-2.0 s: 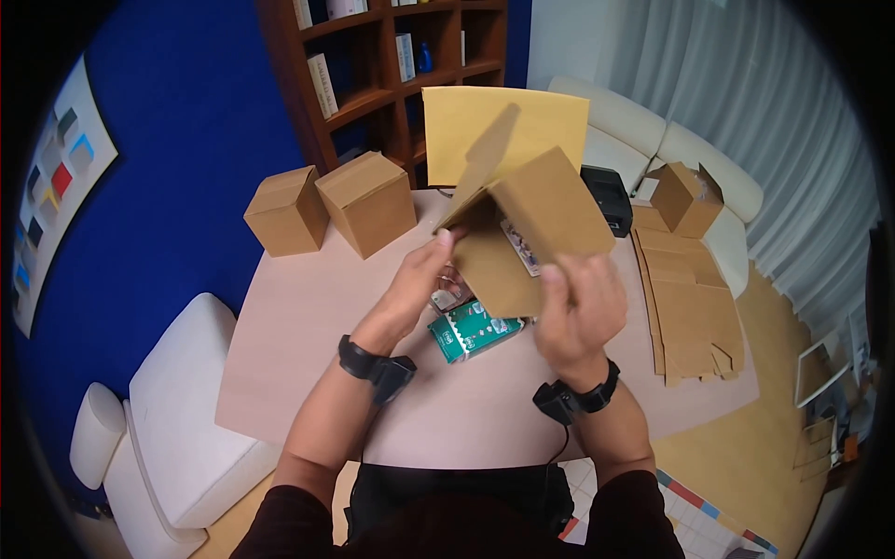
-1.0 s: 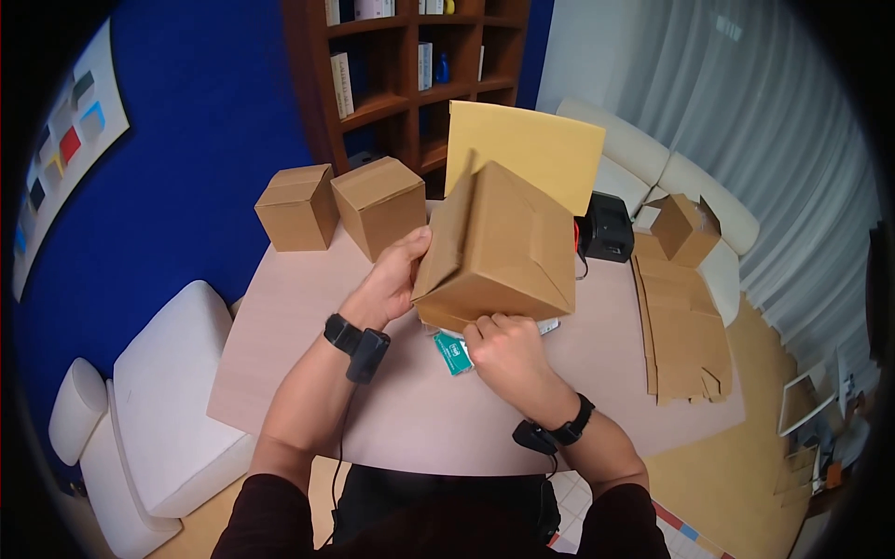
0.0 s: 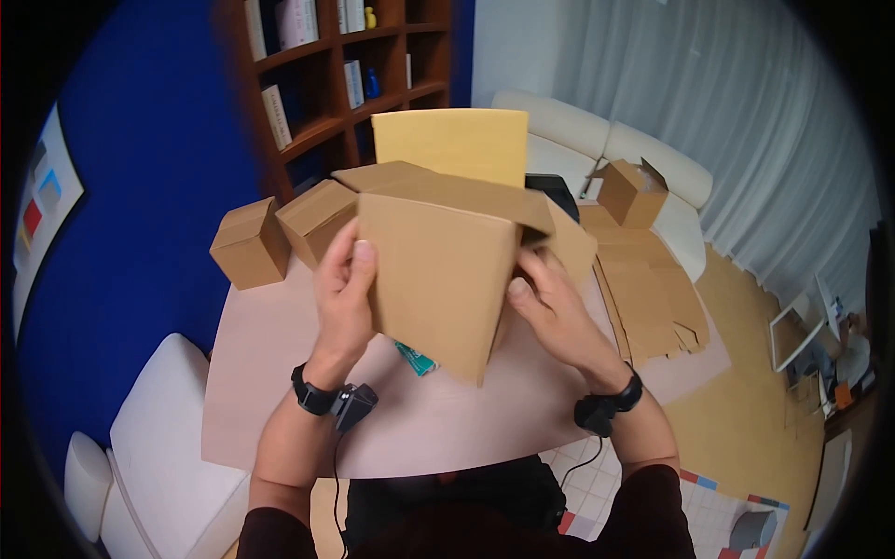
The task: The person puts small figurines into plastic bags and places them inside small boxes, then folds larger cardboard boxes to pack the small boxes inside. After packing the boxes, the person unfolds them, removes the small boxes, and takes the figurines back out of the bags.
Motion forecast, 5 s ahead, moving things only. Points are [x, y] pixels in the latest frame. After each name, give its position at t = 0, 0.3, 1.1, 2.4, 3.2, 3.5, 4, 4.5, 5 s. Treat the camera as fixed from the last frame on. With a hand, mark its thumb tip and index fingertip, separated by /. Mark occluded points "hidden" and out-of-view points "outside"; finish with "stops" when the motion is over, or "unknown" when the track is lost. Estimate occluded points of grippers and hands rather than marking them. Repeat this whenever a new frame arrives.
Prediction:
brown cardboard box: [450, 268] [438, 270] [443, 209] [657, 292] stops
brown cardboard box: [316, 221] [316, 221] [316, 221] [316, 221] [320, 235] [324, 270] [320, 276] [318, 287] [320, 289]
small white and pink cartoon box: hidden hidden hidden hidden hidden hidden hidden [338, 288] [332, 310]
left hand: [366, 241]/[375, 213] [341, 243]/[341, 213] [386, 252]/[428, 224] [404, 242]/[408, 225] [336, 219]/[329, 207] [329, 279]/[326, 244] [301, 272]/[287, 256] [315, 281]/[277, 254] [283, 291]/[272, 290]
right hand: [502, 285]/[505, 252] [505, 289]/[505, 249] [521, 338]/[508, 319] [681, 330]/[676, 335] [467, 256]/[464, 250] [397, 240]/[401, 228] [376, 274]/[368, 248] [358, 289]/[361, 263] [339, 307]/[363, 256]

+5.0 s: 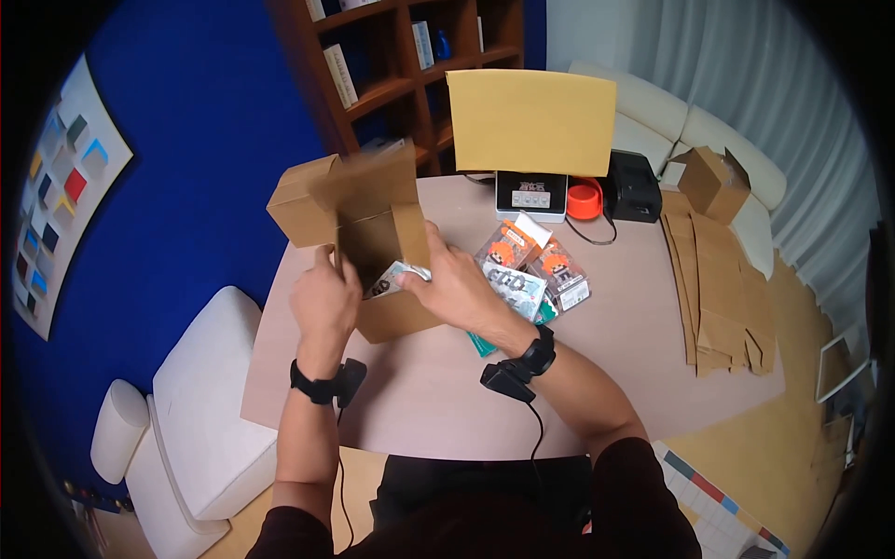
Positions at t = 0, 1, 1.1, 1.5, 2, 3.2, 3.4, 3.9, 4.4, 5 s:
brown cardboard box: [383, 259] [529, 198] [543, 200] [549, 206] [556, 194] [482, 228] [482, 236] [518, 254] [560, 191] [503, 150]
left hand: [342, 256]/[330, 254] [451, 232]/[461, 242] [464, 224]/[468, 234] [458, 211]/[467, 208] [460, 166]/[481, 165] [354, 174]/[346, 133] [351, 184]/[345, 140] [343, 199]/[326, 152] [498, 321]/[487, 262] [302, 239]/[330, 204]
right hand: [402, 277]/[433, 223] [574, 275]/[563, 252] [568, 274]/[555, 252] [528, 296]/[530, 293] [509, 314]/[508, 301] [544, 241]/[556, 209] [545, 239]/[563, 173] [611, 231]/[624, 189] [646, 313]/[697, 319] [574, 245]/[598, 216]

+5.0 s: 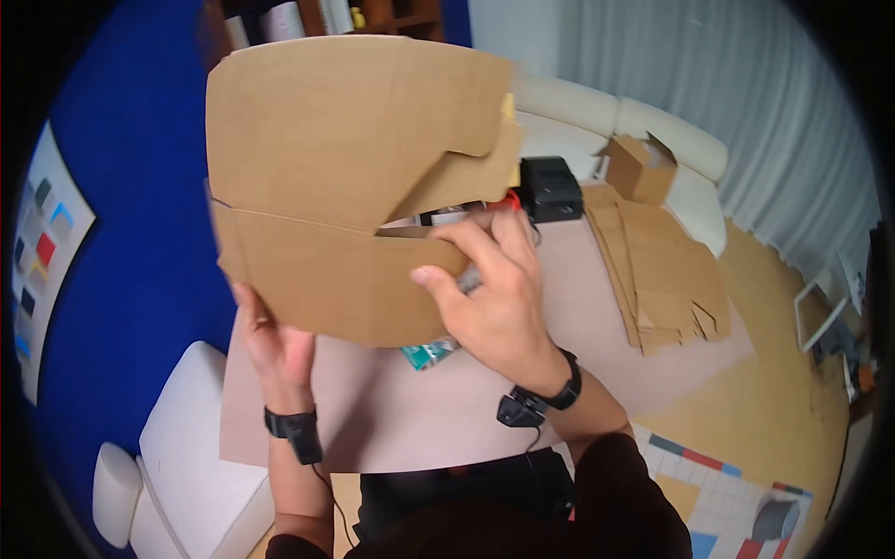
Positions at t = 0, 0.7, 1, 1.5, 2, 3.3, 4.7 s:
brown cardboard box: [361, 189] [693, 240] [687, 278] [685, 280] [684, 280] [670, 274] [678, 267]
left hand: [237, 286]/[256, 254] [435, 278]/[463, 269] [399, 290]/[424, 286] [387, 294]/[412, 291] [376, 303]/[401, 297] [374, 310]/[398, 305] [332, 335]/[353, 327]
right hand: [436, 255]/[449, 225] [699, 270]/[695, 266] [686, 305]/[683, 308] [686, 307]/[686, 317] [683, 301]/[686, 303] [631, 273]/[658, 257] [648, 239]/[675, 216]

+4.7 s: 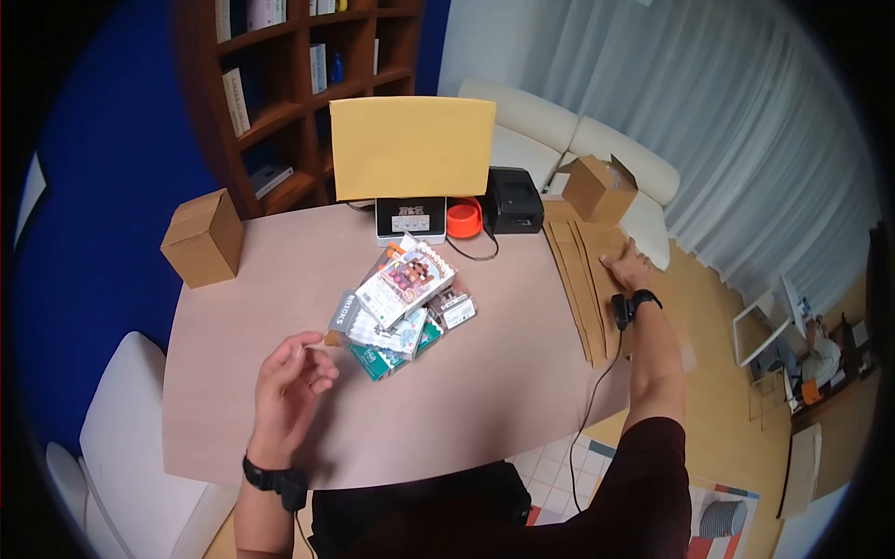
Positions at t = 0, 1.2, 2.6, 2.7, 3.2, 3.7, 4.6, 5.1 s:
brown cardboard box: [203, 239] [215, 240] [263, 312] [259, 312] [267, 325] [255, 308] [286, 309] [344, 343]
left hand: [294, 346]/[316, 336] [193, 227]/[180, 230] [213, 312]/[213, 289] [208, 311]/[211, 287] [253, 324]/[229, 294] [194, 323]/[204, 327] [227, 309]/[248, 308] [230, 243]/[270, 259]
right hand: [604, 259]/[632, 239] [418, 284]/[409, 250] [300, 302]/[292, 301] [293, 298]/[292, 293] [264, 330]/[282, 291] [298, 292]/[294, 278] [342, 402]/[336, 389] [417, 386]/[397, 342]

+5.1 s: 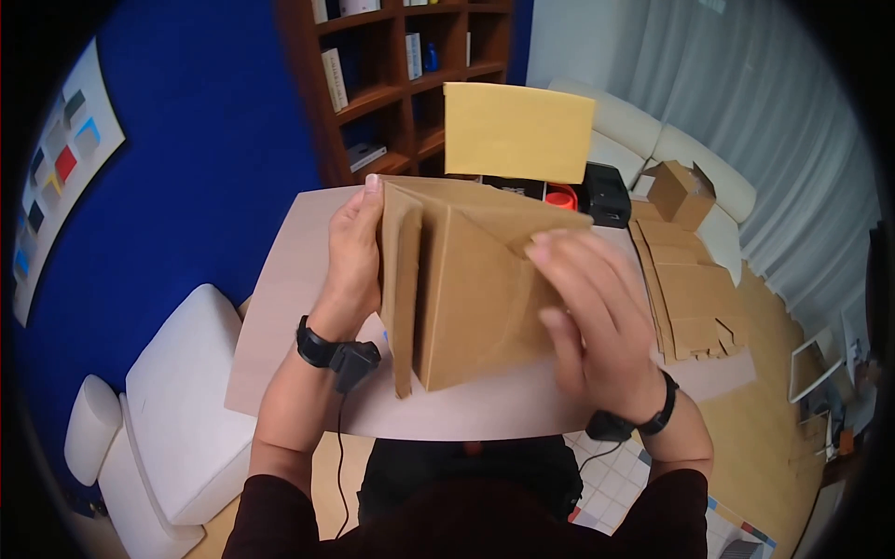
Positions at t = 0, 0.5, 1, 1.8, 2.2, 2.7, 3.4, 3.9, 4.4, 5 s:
brown cardboard box: [468, 279] [491, 248] [531, 247] [572, 208] [707, 228] [690, 289] [682, 284] stops
small blue box: hidden [417, 336] [417, 336] [417, 336] [417, 336] [417, 336] [452, 301] [463, 300] [454, 265] [433, 226]
left hand: [371, 179]/[407, 200] [392, 175]/[419, 189] [435, 172]/[446, 158] [473, 192]/[507, 185] [666, 196]/[672, 203] [480, 270]/[485, 251] [463, 331]/[461, 272] [469, 320]/[462, 272] [464, 287]/[453, 229] [445, 229]/[413, 183]
right hand: [545, 307]/[545, 257] [551, 306]/[554, 260] [617, 253]/[615, 236] [627, 306]/[632, 293] [733, 288]/[729, 285] [723, 330]/[728, 331] [563, 408]/[572, 415] [484, 430]/[481, 411] [516, 341]/[506, 305] [544, 253]/[547, 237]

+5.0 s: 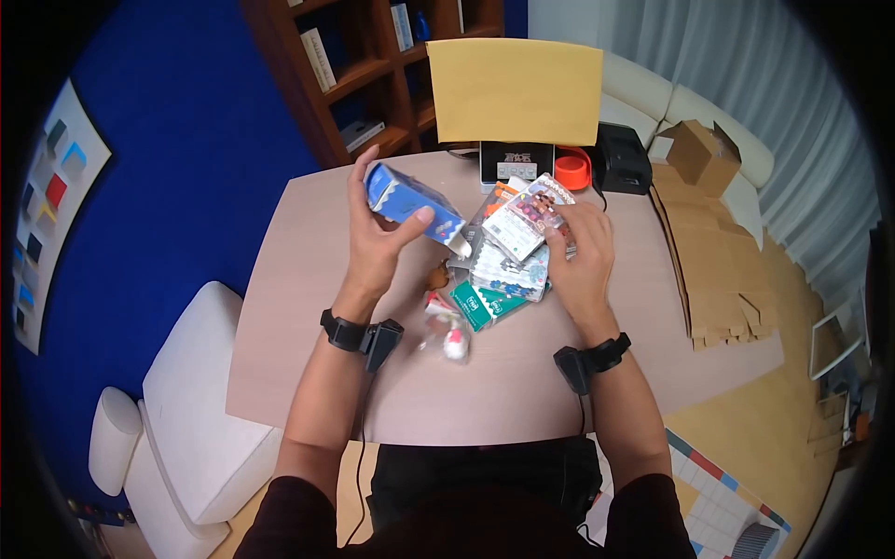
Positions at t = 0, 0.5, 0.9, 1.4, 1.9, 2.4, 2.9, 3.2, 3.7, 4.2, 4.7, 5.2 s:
small grey and white Bricks box: [503, 268] [503, 268] [503, 268] [503, 268] [526, 265] [473, 258] [400, 227] [390, 220] [386, 213] [394, 205] stops
small white and pink cartoon box: [529, 217] [529, 216] [530, 217] [519, 212] [496, 210] [524, 210] [520, 231] [519, 232] [528, 239] [537, 235] [503, 195] [377, 186]
small blue box: [414, 207] [378, 230] [400, 232] [398, 229] [391, 238] stops
left hand: [432, 207]/[391, 157] [403, 241]/[369, 208] [420, 259]/[381, 232] [417, 255]/[395, 226] [463, 269]/[449, 216] [489, 289]/[485, 218] [401, 254]/[398, 217] [402, 255]/[389, 214] [384, 255]/[377, 200] [483, 250]/[464, 170] [514, 225]/[480, 150] [396, 198]/[343, 180]
right hand: [556, 228]/[559, 209] [557, 235]/[570, 217] [561, 229]/[583, 189] [516, 279]/[527, 202] [520, 261]/[547, 198] [458, 306]/[487, 233] [542, 239]/[566, 186] [541, 236]/[566, 197] [547, 240]/[569, 211] [554, 230]/[575, 199] [567, 223]/[579, 191] [510, 268]/[503, 233]

